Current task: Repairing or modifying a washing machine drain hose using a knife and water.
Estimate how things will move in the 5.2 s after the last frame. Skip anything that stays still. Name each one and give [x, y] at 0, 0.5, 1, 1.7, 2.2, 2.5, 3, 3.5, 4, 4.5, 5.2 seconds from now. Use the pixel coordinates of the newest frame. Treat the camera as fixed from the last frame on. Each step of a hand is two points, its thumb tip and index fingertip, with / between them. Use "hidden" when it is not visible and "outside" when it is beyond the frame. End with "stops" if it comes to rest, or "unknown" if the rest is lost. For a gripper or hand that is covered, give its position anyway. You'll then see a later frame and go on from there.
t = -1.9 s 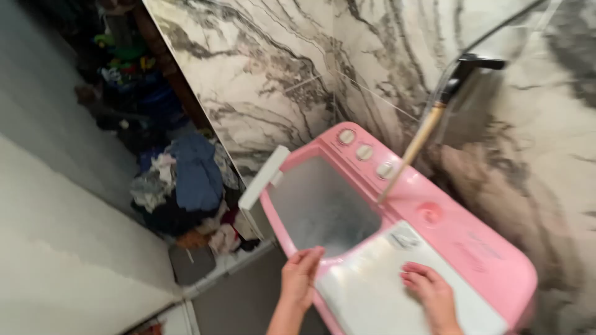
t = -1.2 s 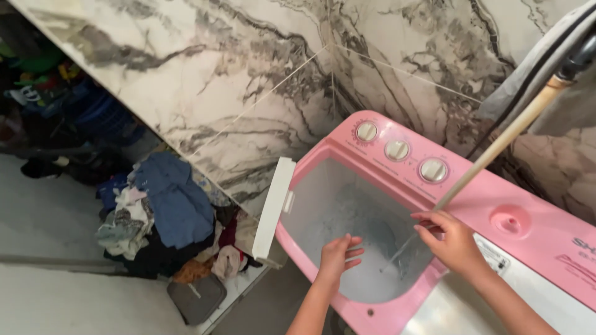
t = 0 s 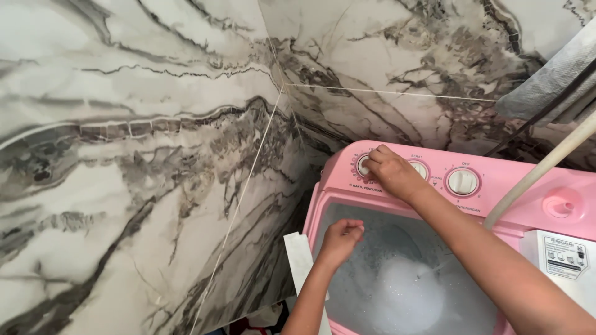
left hand: [361, 228]/[361, 224] [361, 230]/[363, 227] [364, 236]/[367, 233] [367, 252]/[359, 239] [367, 253]/[364, 244] [371, 253]/[370, 245] [378, 255]/[378, 247] [387, 264]/[386, 256] [403, 301]/[396, 315] [396, 321]/[388, 323] [375, 328]/[373, 321]
right hand: [369, 177]/[366, 168] [365, 193]/[367, 163] [451, 292]/[455, 275] [472, 296]/[458, 265] [469, 291]/[466, 260] [468, 286]/[471, 263] [468, 291]/[471, 266] [445, 297]/[442, 274] [424, 327]/[425, 328] outside outside

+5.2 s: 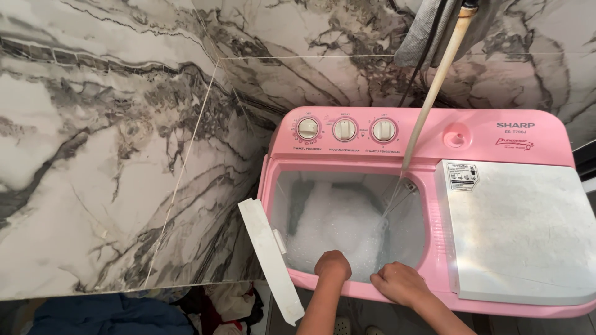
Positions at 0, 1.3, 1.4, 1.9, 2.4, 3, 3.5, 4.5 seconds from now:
ribbed grey-white drain hose: hidden hidden hidden hidden hidden hidden [498, 189] [486, 193]
left hand: [339, 271]/[338, 268] [343, 293]/[342, 291] [343, 295]/[342, 294] [415, 251]/[408, 242] outside [585, 211]/[576, 214] [520, 219]/[513, 218] [490, 189]/[479, 195]
right hand: [375, 277]/[386, 288] [380, 293]/[396, 305] [381, 296]/[395, 306] [417, 261]/[419, 245] outside outside [557, 222]/[546, 218] [543, 205]/[528, 204]

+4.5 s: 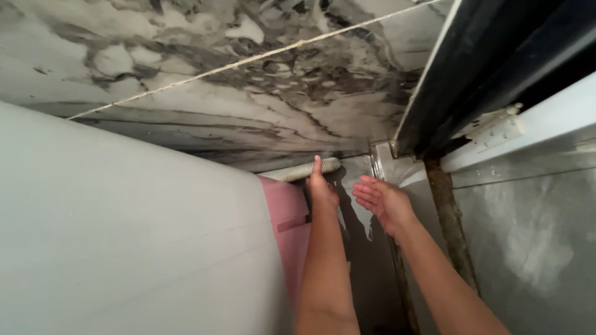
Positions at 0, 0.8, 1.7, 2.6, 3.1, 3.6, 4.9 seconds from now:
ribbed grey-white drain hose: [305, 170] [336, 158] [382, 175] outside outside hidden hidden
left hand: [317, 158]/[318, 163] [313, 173]/[319, 164] [363, 172]/[370, 172] [181, 118]/[200, 124] unknown
right hand: [374, 182]/[362, 178] [363, 169]/[374, 148] [319, 182]/[307, 163] outside outside outside outside

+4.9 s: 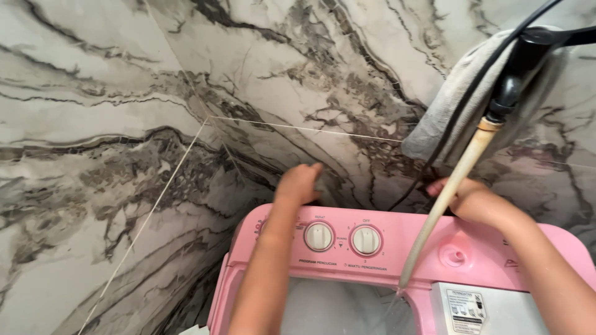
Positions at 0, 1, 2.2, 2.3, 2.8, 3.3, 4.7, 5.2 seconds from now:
ribbed grey-white drain hose: hidden hidden [231, 209] [232, 204] [237, 258] [259, 281] outside outside
white wash tub lid: [194, 330] [194, 330] outside outside outside outside outside outside
left hand: [316, 196]/[316, 174] [216, 222]/[216, 230] outside outside outside outside outside outside
right hand: [444, 201]/[435, 194] [215, 226]/[211, 229] [204, 243]/[201, 232] [204, 242]/[198, 229] [195, 318]/[196, 304] outside/[190, 333] outside outside

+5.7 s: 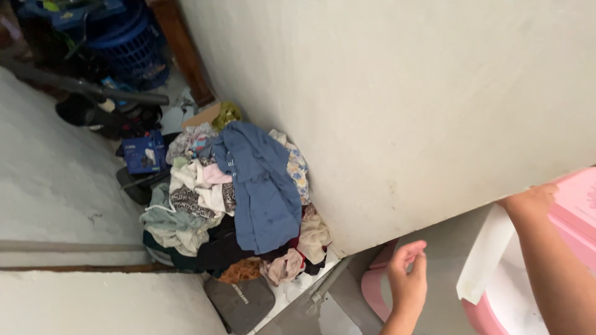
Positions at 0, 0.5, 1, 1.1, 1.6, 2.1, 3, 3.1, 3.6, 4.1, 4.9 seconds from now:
pink twin-tub washing machine: [521, 274] [521, 274] [521, 274] [521, 274] [521, 274] [521, 274] outside outside outside outside outside
white wash tub lid: [466, 261] [475, 218] [481, 216] [471, 225] [489, 191] stops
left hand: [421, 252]/[423, 245] [478, 284]/[474, 285] [461, 233]/[459, 236] [473, 224]/[474, 226] [528, 237]/[526, 246] [509, 274]/[478, 301] [489, 257]/[461, 267] [490, 257]/[461, 267] [525, 298]/[478, 324] outside outside
right hand: [493, 158]/[529, 132] [485, 259]/[502, 247] [455, 229]/[501, 215] [455, 229]/[497, 214] [542, 276]/[536, 266] outside/[535, 332] [519, 323]/[540, 319] [517, 323]/[536, 317] outside outside outside

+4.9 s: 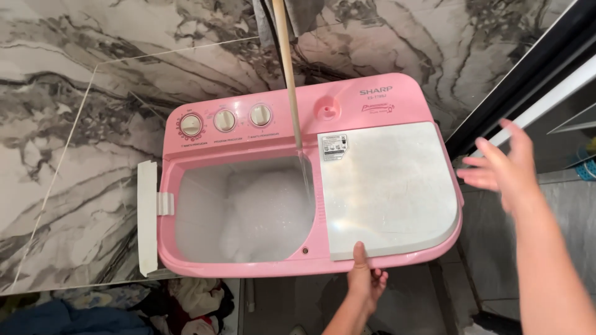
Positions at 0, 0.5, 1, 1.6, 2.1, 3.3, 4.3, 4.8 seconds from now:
left hand: [357, 244]/[373, 267] [348, 283]/[342, 289] [303, 266]/[293, 251] [333, 264]/[327, 253] [236, 285]/[226, 282] [235, 289]/[215, 270] [307, 266]/[299, 249] [489, 248]/[491, 244]
right hand: [486, 140]/[505, 125] [421, 249]/[411, 258] [407, 234]/[393, 245] [416, 238]/[403, 243] [373, 253]/[382, 255] [258, 291]/[255, 275] [335, 253]/[340, 243] [535, 280]/[527, 275]

